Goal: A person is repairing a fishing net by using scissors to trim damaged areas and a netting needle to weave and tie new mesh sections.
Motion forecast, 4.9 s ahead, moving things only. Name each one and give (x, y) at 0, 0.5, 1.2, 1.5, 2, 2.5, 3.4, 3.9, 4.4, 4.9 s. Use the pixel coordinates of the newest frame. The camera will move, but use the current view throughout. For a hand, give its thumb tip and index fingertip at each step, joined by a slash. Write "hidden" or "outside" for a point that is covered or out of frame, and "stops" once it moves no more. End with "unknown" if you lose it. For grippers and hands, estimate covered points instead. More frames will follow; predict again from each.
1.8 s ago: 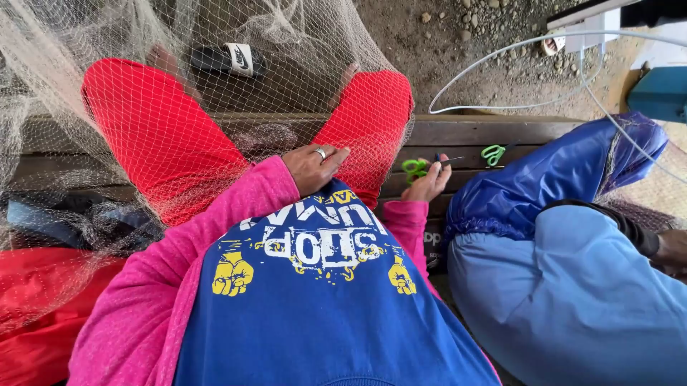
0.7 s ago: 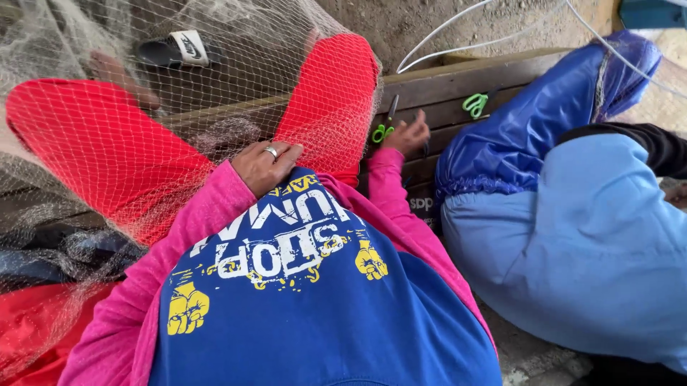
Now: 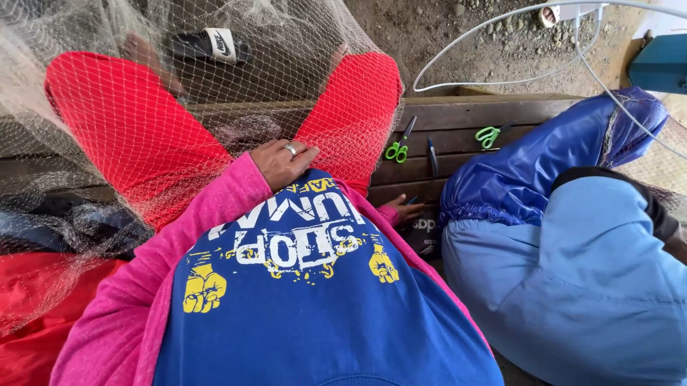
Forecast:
light blue netting needle: (411, 202) (401, 187) (264, 145) (244, 159) (186, 163) (17, 149) (167, 133) (205, 85) (196, 100) (186, 99)
white mesh fishing net: (225, 91) (225, 91) (225, 91) (225, 91) (225, 91) (222, 81) (231, 71) (230, 72) (229, 81) (227, 80)
left hand: (309, 160)/(317, 149) (304, 158)/(313, 149) (279, 149)/(284, 138) (268, 161)/(275, 150) (246, 155)/(247, 137) (27, 154)/(7, 134) (179, 131)/(177, 114) (250, 45)/(249, 38) (240, 61)/(235, 58) (238, 59)/(235, 56)
right hand: (417, 156)/(438, 149) (412, 147)/(430, 145) (335, 117)/(325, 114) (323, 125)/(312, 127) (247, 147)/(239, 137) (218, 76)/(207, 33) (286, 61)/(285, 53) (288, 71)/(289, 64) (263, 82)/(260, 73) (248, 68)/(239, 53)

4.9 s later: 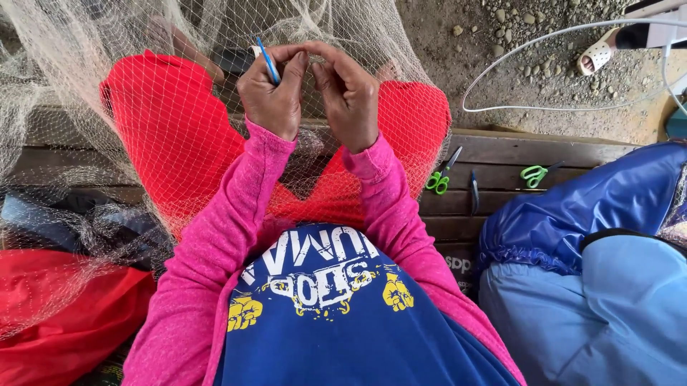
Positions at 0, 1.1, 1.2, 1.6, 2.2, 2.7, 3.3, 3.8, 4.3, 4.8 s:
green-handled scissors: (442, 174) (442, 174) (442, 174) (442, 174) (442, 174) (442, 174) (446, 165) (440, 208) (344, 192) (269, 171)
light blue netting needle: (272, 69) (225, 101) (227, 103) (223, 105) (245, 91) (272, 57) (263, 65) (270, 66) (289, 180) (237, 166)
white mesh fishing net: (268, 91) (247, 95) (247, 96) (253, 94) (284, 83) (286, 84) (278, 88) (283, 86) (268, 89) (268, 89)
left hand: (306, 54)/(304, 49) (221, 106)/(218, 87) (222, 110)/(219, 90) (220, 112)/(214, 91) (242, 102)/(241, 79) (309, 33)/(304, 34) (298, 46)/(297, 51) (311, 54)/(314, 46) (323, 190)/(338, 186) (283, 192)/(289, 155)
right hand: (314, 65)/(311, 45) (311, 51)/(312, 34) (313, 48)/(313, 29) (325, 45)/(330, 25) (345, 51)/(349, 41) (410, 133)/(412, 128) (435, 170)/(451, 165) (444, 201)/(454, 195) (359, 181)/(350, 177) (338, 88)/(314, 67)

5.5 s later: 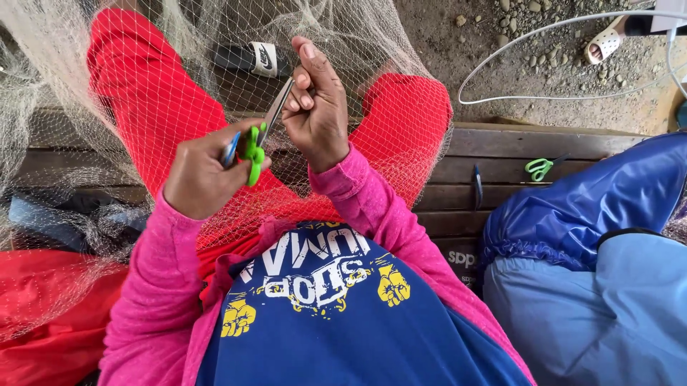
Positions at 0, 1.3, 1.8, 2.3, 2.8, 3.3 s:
green-handled scissors: (263, 133) (223, 78) (225, 79) (225, 72) (228, 72) (224, 76)
light blue netting needle: (230, 152) (201, 67) (206, 67) (209, 59) (214, 58) (208, 65)
left hand: (265, 161)/(265, 128) (194, 103)/(154, 109) (192, 100)/(149, 104) (205, 91)/(158, 99) (221, 94)/(164, 96) (186, 84)/(153, 99)
right hand: (313, 56)/(300, 42) (293, 69)/(297, 72) (292, 68)/(297, 76) (288, 66)/(295, 73) (285, 68)/(294, 76) (283, 75)/(290, 84)

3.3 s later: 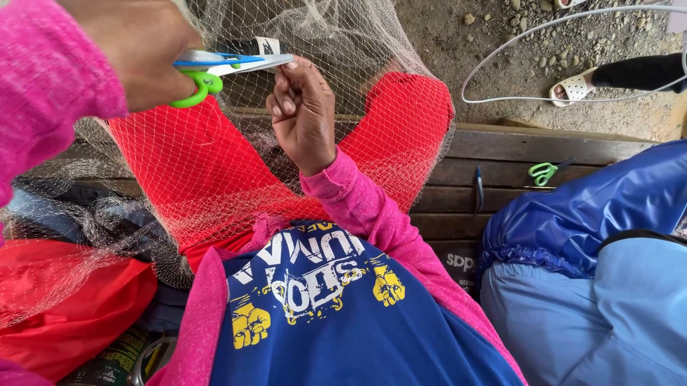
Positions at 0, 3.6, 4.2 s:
green-handled scissors: (225, 71) (253, 71) (450, 203)
light blue netting needle: (209, 60) (264, 64) (382, 170)
left hand: (186, 78)/(154, 93) (202, 55)/(181, 56) (384, 173)/(399, 144)
right hand: (285, 71)/(292, 80) (291, 103)/(281, 96) (474, 185)/(459, 180)

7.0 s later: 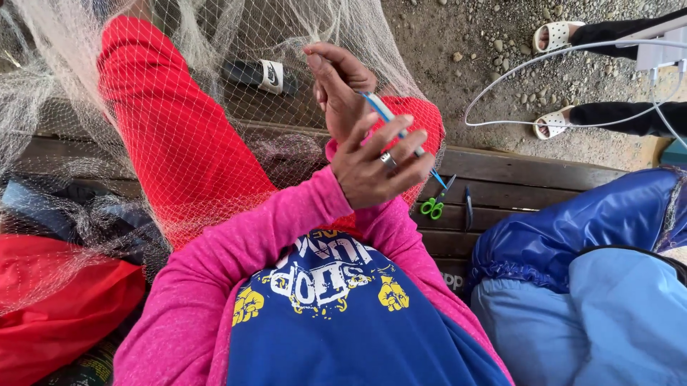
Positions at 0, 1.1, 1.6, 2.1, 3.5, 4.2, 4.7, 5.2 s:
light blue netting needle: (399, 133) (473, 218) (481, 238) (480, 239) (295, 102) (311, 92) (297, 111) (268, 109)
white mesh fishing net: (268, 102) (261, 115) (265, 118) (262, 117) (267, 102) (258, 103) (255, 100) (242, 108)
left hand: (429, 164)/(428, 157) (458, 217)/(481, 218) (465, 237)/(492, 239) (456, 237)/(489, 240) (277, 107)/(292, 95) (289, 93)/(298, 94) (281, 119)/(295, 111) (251, 116)/(262, 99)
right hand: (317, 63)/(309, 54) (312, 73)/(309, 67) (313, 77)/(312, 74) (311, 78)/(311, 76) (310, 104)/(313, 98) (329, 96)/(330, 100) (323, 111)/(319, 111) (325, 95)/(320, 98)

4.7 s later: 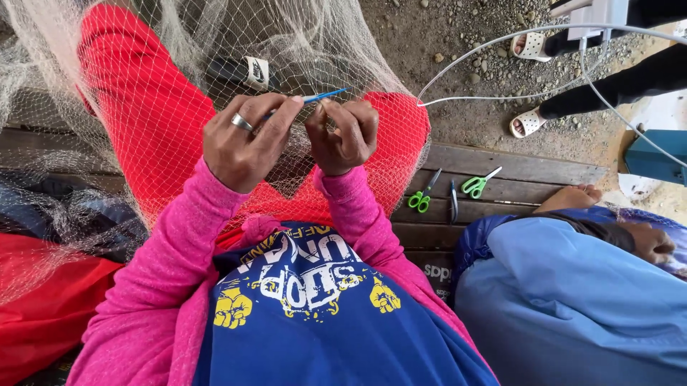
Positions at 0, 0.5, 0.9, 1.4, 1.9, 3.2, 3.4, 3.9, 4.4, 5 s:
light blue netting needle: (304, 101) (273, 99) (284, 100) (305, 94) (322, 84) (383, 9) (306, 94) (262, 126) (295, 103) (304, 79)
white mesh fishing net: (258, 91) (246, 97) (248, 97) (257, 92) (253, 93) (255, 110) (261, 128) (246, 100) (238, 99) (247, 88)
left hand: (286, 109)/(302, 101) (256, 105)/(268, 88) (261, 107)/(282, 92) (290, 94)/(301, 88) (314, 88)/(315, 84) (331, 42)/(370, 33) (296, 69)/(313, 63) (317, 162)/(323, 163) (346, 152)/(368, 165) (329, 99)/(342, 87)
right hand: (326, 102)/(323, 102) (330, 85)/(326, 88) (320, 96)/(320, 99) (328, 101)/(328, 101) (325, 93)/(326, 96) (300, 74)/(307, 84) (306, 82)/(304, 84) (297, 100)/(296, 99) (305, 95)/(298, 98) (310, 79)/(303, 82)

